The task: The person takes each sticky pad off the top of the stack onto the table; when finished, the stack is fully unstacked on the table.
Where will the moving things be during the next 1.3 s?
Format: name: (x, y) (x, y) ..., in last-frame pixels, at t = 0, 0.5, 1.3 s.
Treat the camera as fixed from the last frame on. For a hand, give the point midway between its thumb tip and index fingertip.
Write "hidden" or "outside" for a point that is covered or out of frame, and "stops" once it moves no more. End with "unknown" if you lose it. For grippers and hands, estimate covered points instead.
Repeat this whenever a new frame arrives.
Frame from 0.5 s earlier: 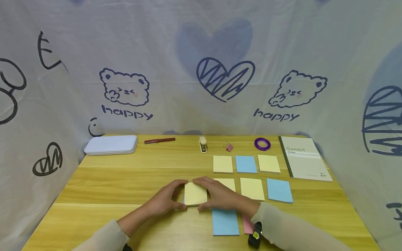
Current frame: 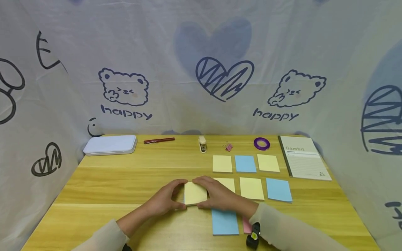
yellow sticky note pad: (195, 193) (217, 195) (283, 215)
right hand: (194, 189) (214, 190) (273, 209)

